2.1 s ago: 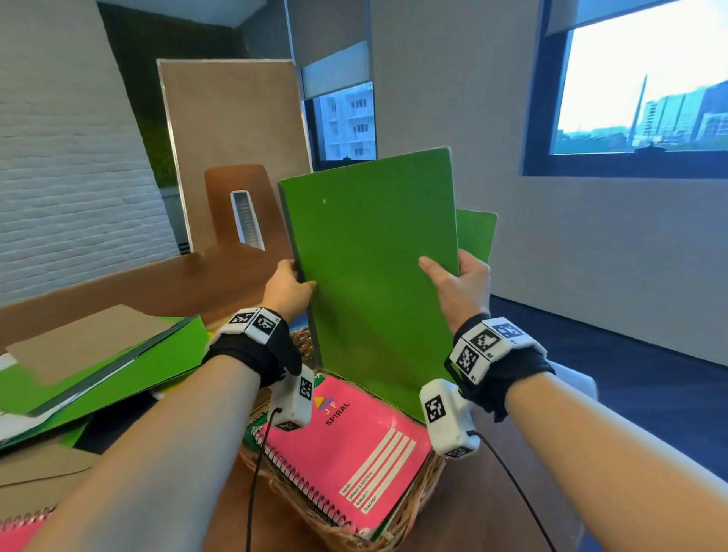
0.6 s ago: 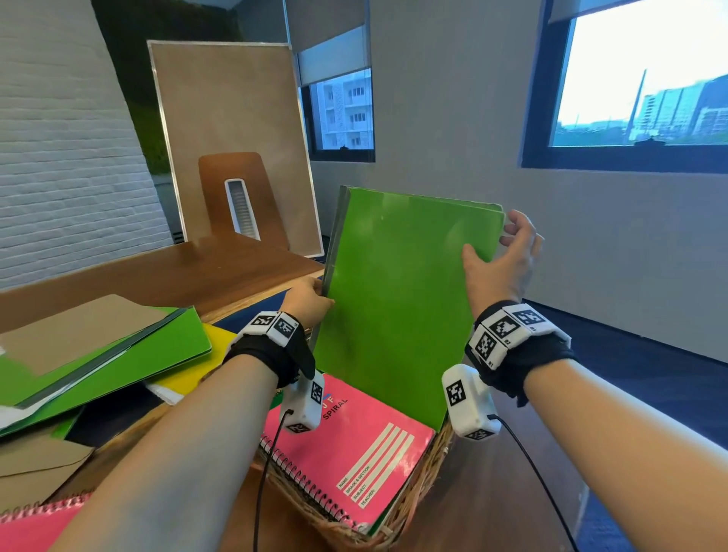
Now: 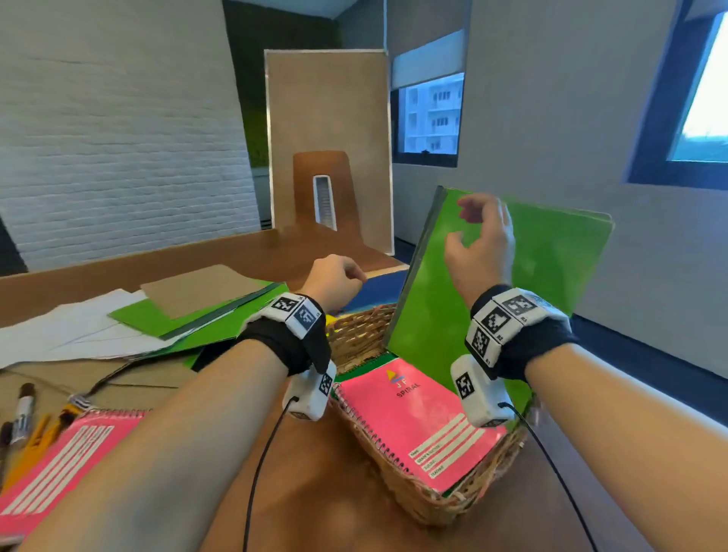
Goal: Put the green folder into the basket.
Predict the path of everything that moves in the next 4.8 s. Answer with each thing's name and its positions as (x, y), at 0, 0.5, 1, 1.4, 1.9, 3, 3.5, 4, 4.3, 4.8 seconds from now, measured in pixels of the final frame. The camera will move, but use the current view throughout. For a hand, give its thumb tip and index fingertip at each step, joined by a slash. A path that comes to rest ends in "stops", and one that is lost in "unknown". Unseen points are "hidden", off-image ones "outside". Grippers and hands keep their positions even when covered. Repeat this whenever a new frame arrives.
green folder: (227, 324) (227, 324) (227, 324) (227, 324) (240, 315) (233, 305) (210, 306) (137, 251) (148, 198) (147, 241)
left hand: (355, 278)/(366, 281) (139, 352)/(152, 353) (97, 370)/(104, 377) (118, 363)/(130, 364) (111, 368)/(123, 366) (140, 344)/(146, 324) (117, 343)/(126, 335) outside/(7, 273) (31, 293)/(50, 269) (30, 324)/(11, 303)
right hand: (458, 237)/(458, 207) (247, 317)/(240, 312) (197, 372)/(197, 360) (210, 354)/(211, 336) (212, 347)/(214, 336) (196, 339)/(176, 344) (126, 357)/(123, 355) (149, 291)/(158, 282) outside/(105, 239) (186, 232)/(225, 220)

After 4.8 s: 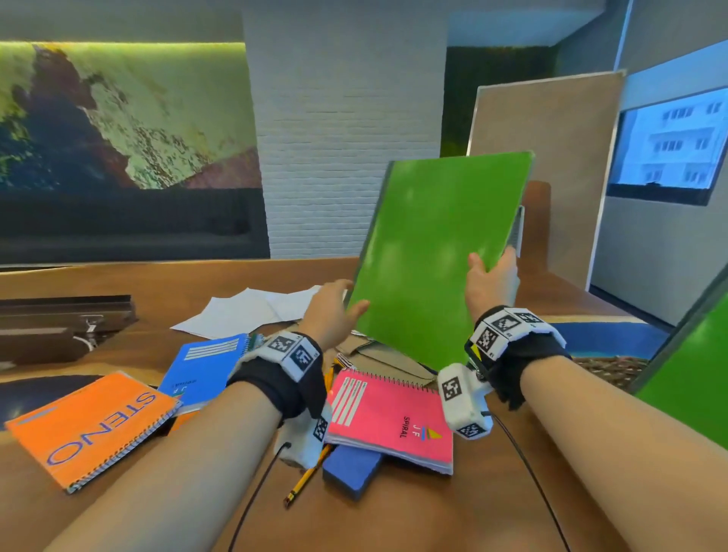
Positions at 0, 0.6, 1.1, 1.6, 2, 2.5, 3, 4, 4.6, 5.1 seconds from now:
green folder: (438, 253) (481, 243) (593, 243) outside outside outside outside outside outside outside
left hand: (366, 298)/(351, 281) (402, 276)/(385, 259) (490, 271)/(479, 260) (626, 287)/(615, 278) (656, 313)/(653, 307) (665, 338)/(665, 331) (698, 356)/(681, 321) (673, 361)/(677, 367) (583, 371)/(567, 367) (564, 362)/(550, 358)
right hand: (478, 251)/(502, 245) (571, 232)/(575, 229) (711, 240)/outside outside outside outside outside outside outside outside

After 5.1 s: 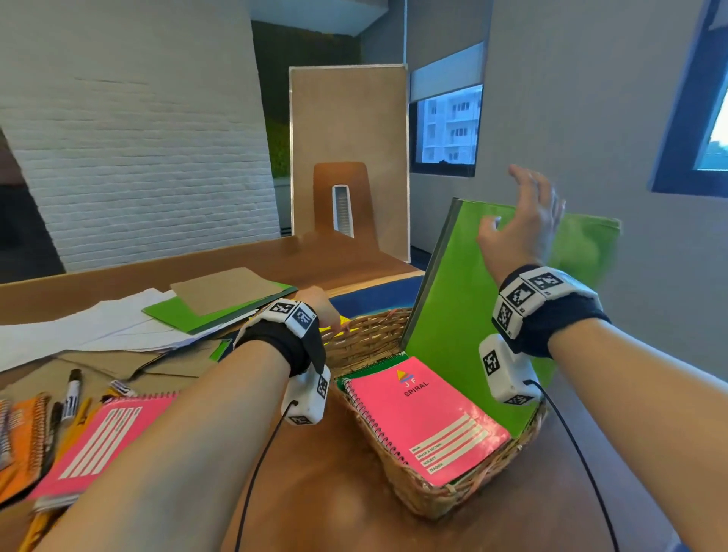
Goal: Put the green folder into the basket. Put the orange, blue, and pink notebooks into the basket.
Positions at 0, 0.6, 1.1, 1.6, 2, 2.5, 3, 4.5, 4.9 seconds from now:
blue spiral notebook: outside outside outside outside outside outside outside (6, 469) outside
pink spiral notebook: (100, 444) (100, 444) (100, 444) (47, 453) (23, 470) outside stops
left hand: (338, 326)/(325, 326) (143, 357)/(136, 369) (12, 410)/(13, 426) outside outside outside outside outside outside
right hand: (497, 221)/(512, 169) (292, 272)/(282, 261) (156, 364)/(164, 354) (96, 473)/(129, 412) (119, 462)/(87, 432) (25, 370)/(62, 392) (20, 405)/(30, 411) (64, 420)/(30, 401) outside

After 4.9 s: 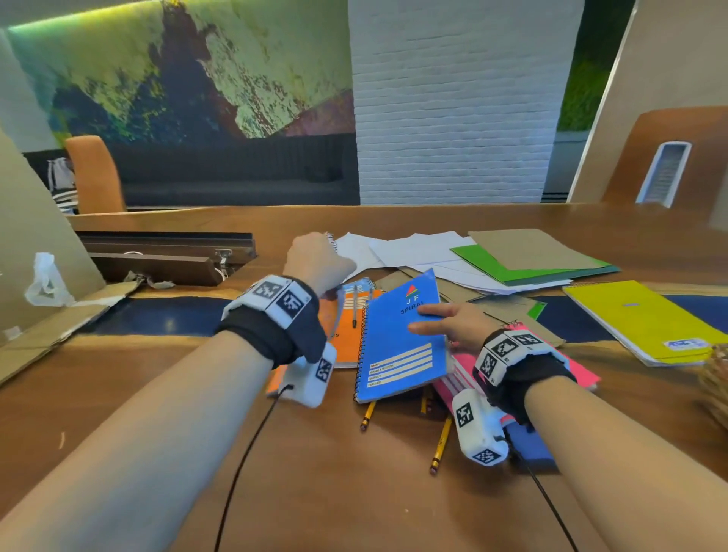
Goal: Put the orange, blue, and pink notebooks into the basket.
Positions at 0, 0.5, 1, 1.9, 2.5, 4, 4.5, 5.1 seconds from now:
orange steno notebook: (313, 321) (439, 295) (492, 325) (704, 313) outside outside outside outside
blue spiral notebook: (400, 338) (464, 396) (662, 385) stops
left hand: (346, 262)/(335, 272) (436, 202)/(437, 215) (458, 307)/(452, 297) (585, 253)/(587, 256) outside (659, 255)/(664, 244) outside outside
right hand: (404, 333)/(411, 314) (448, 276)/(450, 285) (508, 302)/(513, 311) outside outside outside outside outside

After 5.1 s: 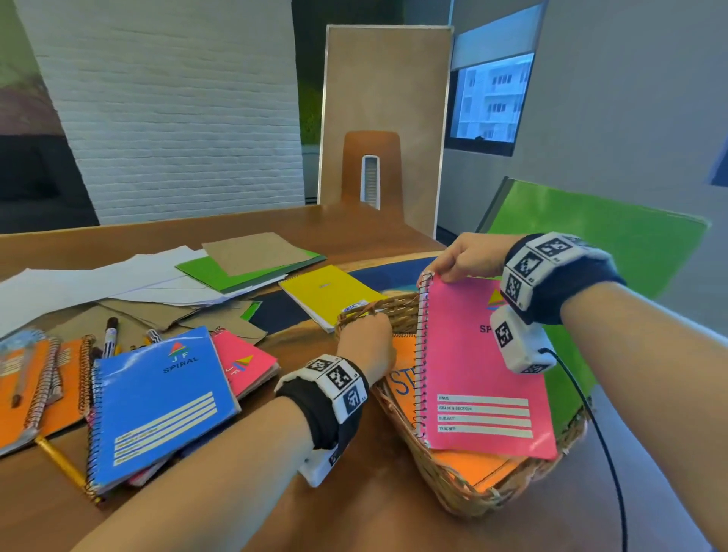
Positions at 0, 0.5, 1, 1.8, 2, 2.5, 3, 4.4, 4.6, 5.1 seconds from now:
orange steno notebook: (407, 381) (394, 357) stops
blue spiral notebook: (162, 404) (162, 404) (162, 404) (181, 393) (163, 396) (140, 381) (238, 335) (458, 419) (455, 425) (403, 418)
pink spiral notebook: (241, 362) (241, 362) (241, 362) (241, 362) (241, 362) (241, 362) (241, 362) (241, 362) (241, 362) (215, 380)
pink spiral notebook: (480, 366) (456, 394) (439, 421) (346, 420) (346, 420) (346, 420) (346, 420) hidden hidden hidden
left hand: (385, 337)/(380, 326) (362, 344)/(364, 343) (369, 339)/(373, 341) (151, 363)/(136, 339) (144, 407)/(107, 406) (102, 349)/(86, 351) (180, 297)/(167, 291) (394, 363)/(380, 353) (398, 366)/(392, 363) (248, 328)/(252, 333)
right hand: (443, 277)/(422, 277) (406, 320)/(391, 322) (394, 378)/(375, 361) (229, 364)/(239, 365) (200, 390)/(228, 376) (196, 369)/(207, 345) (289, 293)/(276, 275) (495, 404)/(488, 396) (483, 431)/(479, 412) (312, 343)/(315, 338)

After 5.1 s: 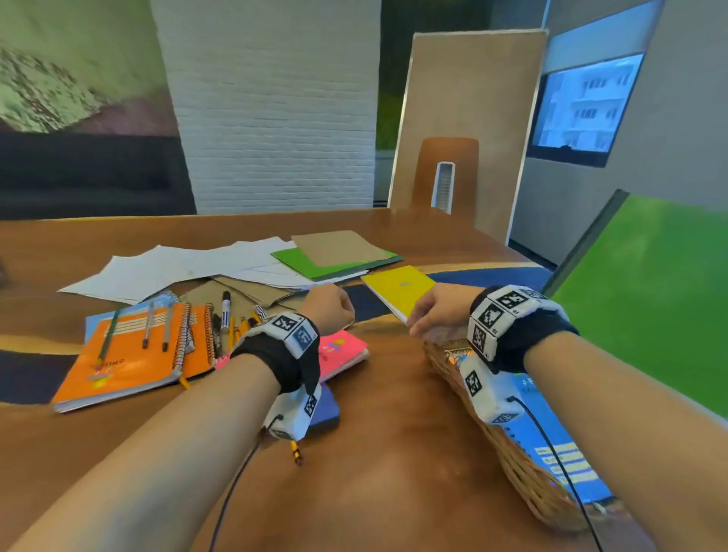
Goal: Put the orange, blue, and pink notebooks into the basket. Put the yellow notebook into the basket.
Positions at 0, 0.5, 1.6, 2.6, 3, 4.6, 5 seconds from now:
pink spiral notebook: (286, 355) (267, 359) (273, 300) (537, 345) (575, 416) hidden hidden
left hand: (347, 312)/(349, 318) (271, 340)/(249, 337) (255, 253)/(274, 268) (461, 316)/(448, 298) (480, 358)/(475, 354) (354, 318)/(351, 299) (347, 328)/(341, 309)
right hand: (408, 332)/(408, 329) (304, 348)/(340, 371) (346, 284)/(331, 283) (564, 332)/(555, 322) (572, 426)/(570, 409) (371, 300)/(381, 293) unknown

